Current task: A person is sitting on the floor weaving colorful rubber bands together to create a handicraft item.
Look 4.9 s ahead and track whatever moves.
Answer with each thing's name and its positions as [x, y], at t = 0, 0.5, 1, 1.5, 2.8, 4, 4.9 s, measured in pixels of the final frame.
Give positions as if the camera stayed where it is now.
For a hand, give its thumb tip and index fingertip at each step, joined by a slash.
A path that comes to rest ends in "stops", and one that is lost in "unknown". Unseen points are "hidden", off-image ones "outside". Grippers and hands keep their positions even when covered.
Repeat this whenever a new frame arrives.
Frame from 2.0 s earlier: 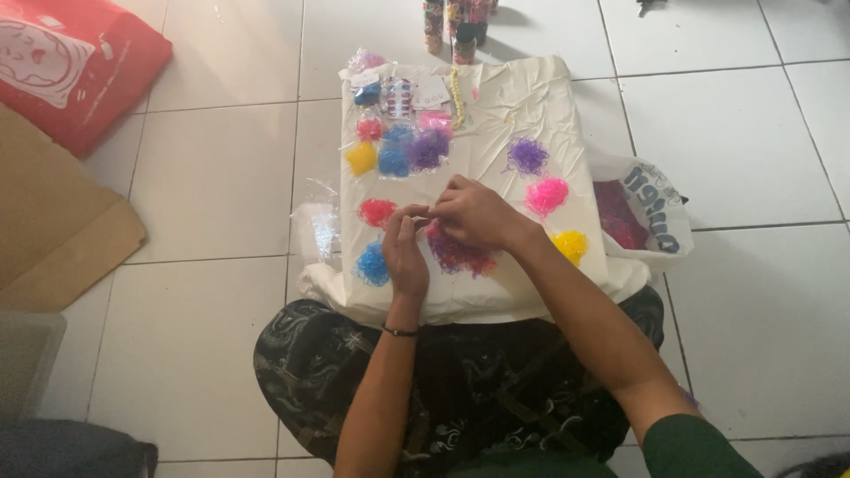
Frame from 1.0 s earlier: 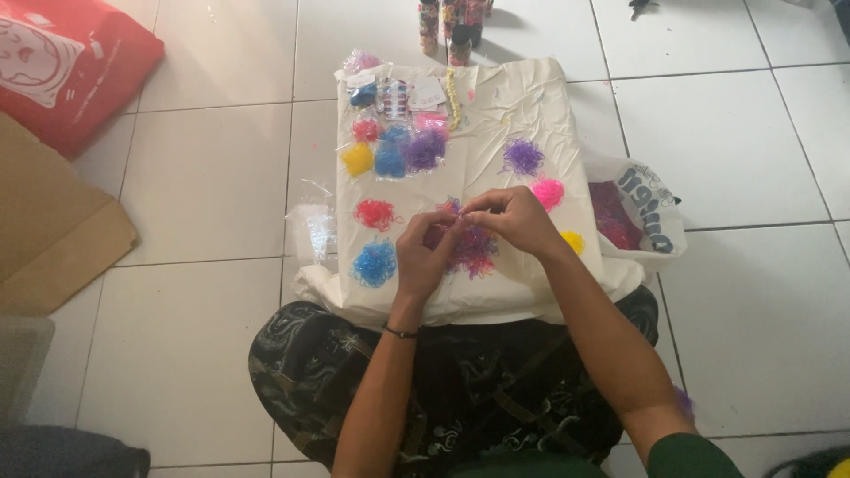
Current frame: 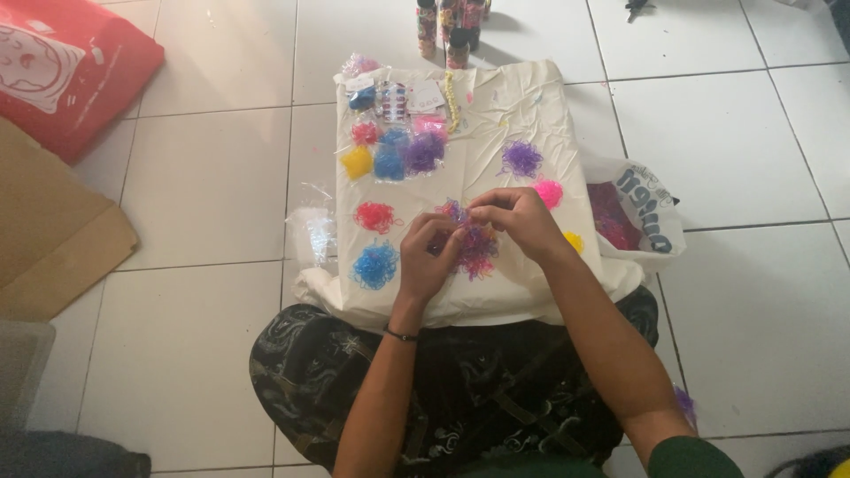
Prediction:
left hand: [463, 228]/[460, 228] [460, 226]/[460, 224] [455, 225]/[455, 226] [448, 220]/[452, 219] [461, 222]/[461, 215] [440, 216]/[442, 212] [448, 219]/[449, 215]
right hand: [475, 213]/[471, 209] [464, 220]/[461, 216] [528, 153]/[529, 151] [490, 206]/[483, 202] [470, 220]/[468, 214] [463, 200]/[461, 194] [471, 219]/[470, 216]

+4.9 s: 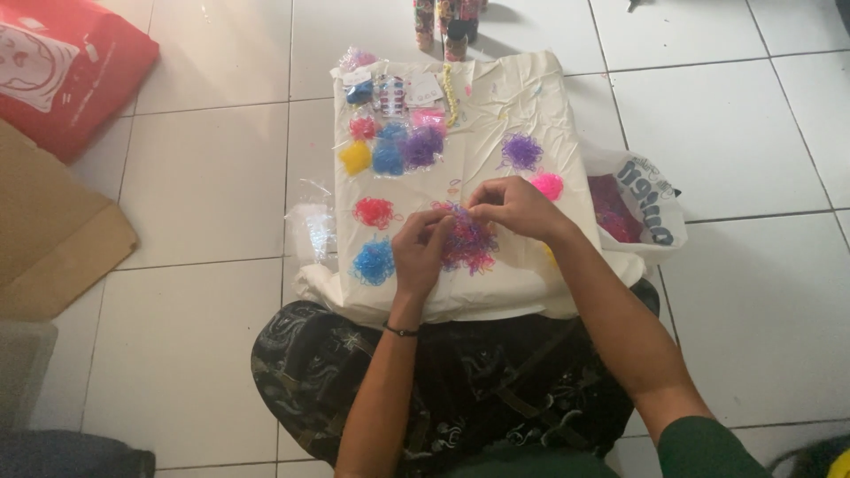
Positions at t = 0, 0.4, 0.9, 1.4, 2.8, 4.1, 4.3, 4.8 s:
right hand: [471, 219]/[470, 216] [469, 220]/[468, 219] [468, 223]/[468, 221] [480, 228]/[479, 225] [464, 228]/[461, 228] [508, 191]/[516, 192] [493, 230]/[490, 219] [517, 199]/[513, 187]

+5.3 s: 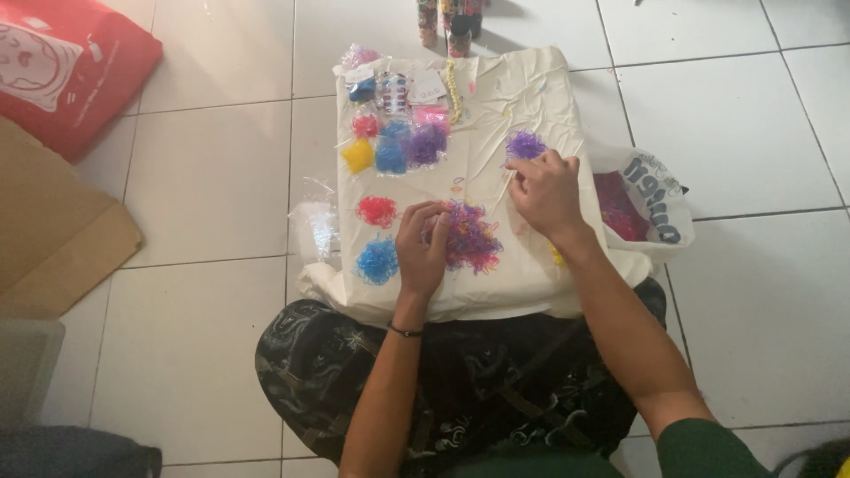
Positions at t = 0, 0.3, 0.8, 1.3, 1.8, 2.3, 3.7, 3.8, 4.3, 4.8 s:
left hand: [445, 214]/[451, 209] [444, 215]/[450, 208] [445, 219]/[451, 214] [441, 219]/[448, 214] [440, 219]/[445, 215] [436, 220]/[443, 214] [440, 223]/[443, 210] [447, 224]/[451, 208] [474, 235]/[474, 214] [466, 226]/[468, 211]
right hand: [516, 179]/[508, 168] [526, 182]/[510, 159] [465, 186]/[451, 172] [511, 153]/[502, 136] [512, 186]/[495, 177] [495, 205]/[480, 193] [501, 217]/[492, 208] [504, 224]/[495, 212] [495, 233]/[484, 216] [490, 263]/[478, 248]

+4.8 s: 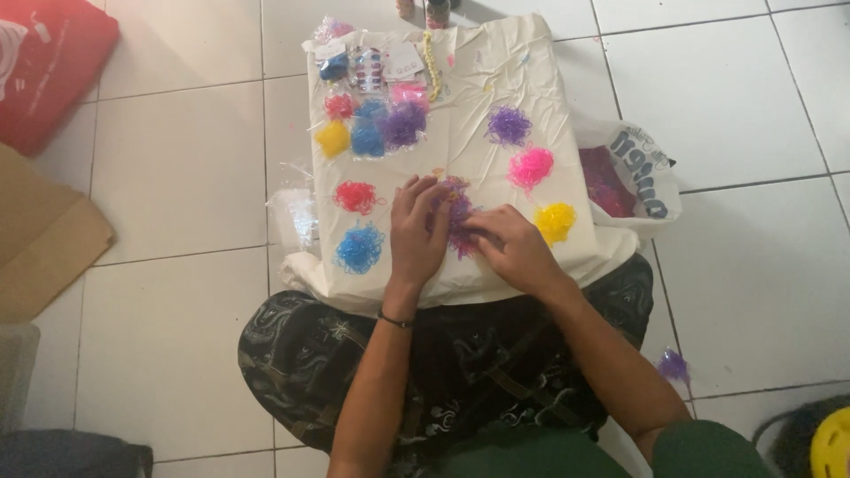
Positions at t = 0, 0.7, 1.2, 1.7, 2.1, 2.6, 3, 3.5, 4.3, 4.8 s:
left hand: [448, 202]/[450, 185] [471, 222]/[464, 192] [461, 211]/[459, 190] [465, 214]/[466, 197] [469, 215]/[470, 206] [471, 217]/[470, 204] [470, 221]/[472, 215] [451, 212]/[453, 211] [453, 212]/[456, 204] [458, 214]/[459, 214]
right hand: [475, 239]/[462, 224] [508, 224]/[503, 211] [464, 251]/[477, 239] [483, 220]/[480, 221] [478, 220]/[474, 218] [483, 216]/[476, 213] [483, 220]/[476, 220] [478, 222]/[473, 210] [477, 213]/[471, 215] [473, 215]/[466, 219]

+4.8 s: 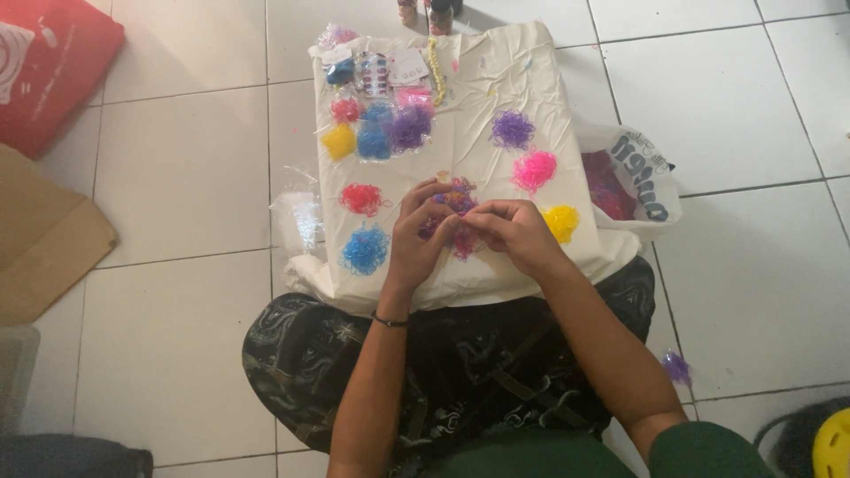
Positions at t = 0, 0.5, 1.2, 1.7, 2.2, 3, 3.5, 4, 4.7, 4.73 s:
left hand: [459, 216]/[461, 215] [460, 218]/[463, 219] [452, 212]/[457, 214] [457, 212]/[457, 213] [423, 204]/[421, 206] [464, 232]/[444, 188] [459, 241]/[462, 229] [459, 248]/[455, 237] [458, 241]/[457, 240] [459, 240]/[457, 240]
right hand: [474, 217]/[467, 220] [472, 213]/[470, 222] [524, 175]/[528, 170] [498, 206]/[498, 198] [490, 221]/[488, 220] [507, 209]/[497, 213] stops

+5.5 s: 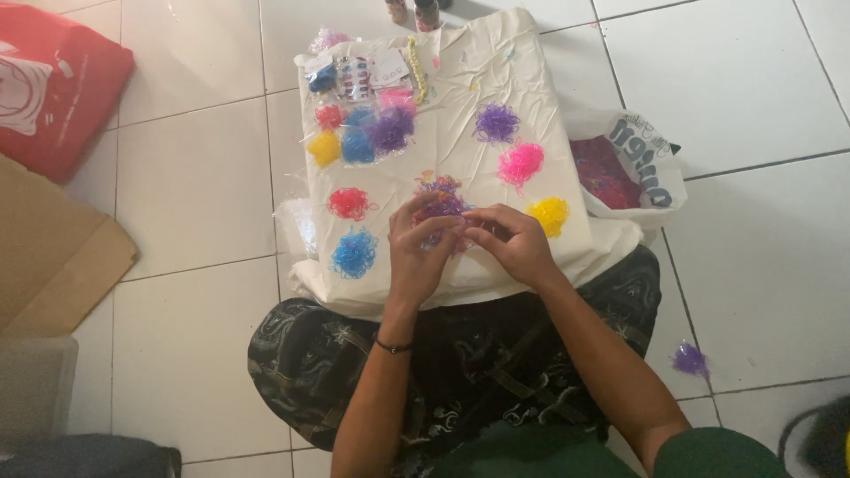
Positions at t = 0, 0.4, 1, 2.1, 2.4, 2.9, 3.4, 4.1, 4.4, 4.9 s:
left hand: [464, 228]/[464, 222] [465, 232]/[469, 225] [461, 232]/[462, 223] [341, 196]/[339, 198] [325, 192]/[316, 183] [484, 225]/[479, 208] [456, 208]/[458, 210] [452, 233]/[446, 229] [447, 230]/[442, 225] [476, 234]/[467, 227]
right hand: [470, 233]/[466, 217] [470, 233]/[463, 221] [486, 219]/[481, 220] [493, 212]/[486, 214] [491, 212]/[485, 215] [491, 212]/[483, 221] [496, 214]/[486, 219] [480, 242]/[482, 234] [491, 232]/[489, 228] [492, 232]/[492, 214]

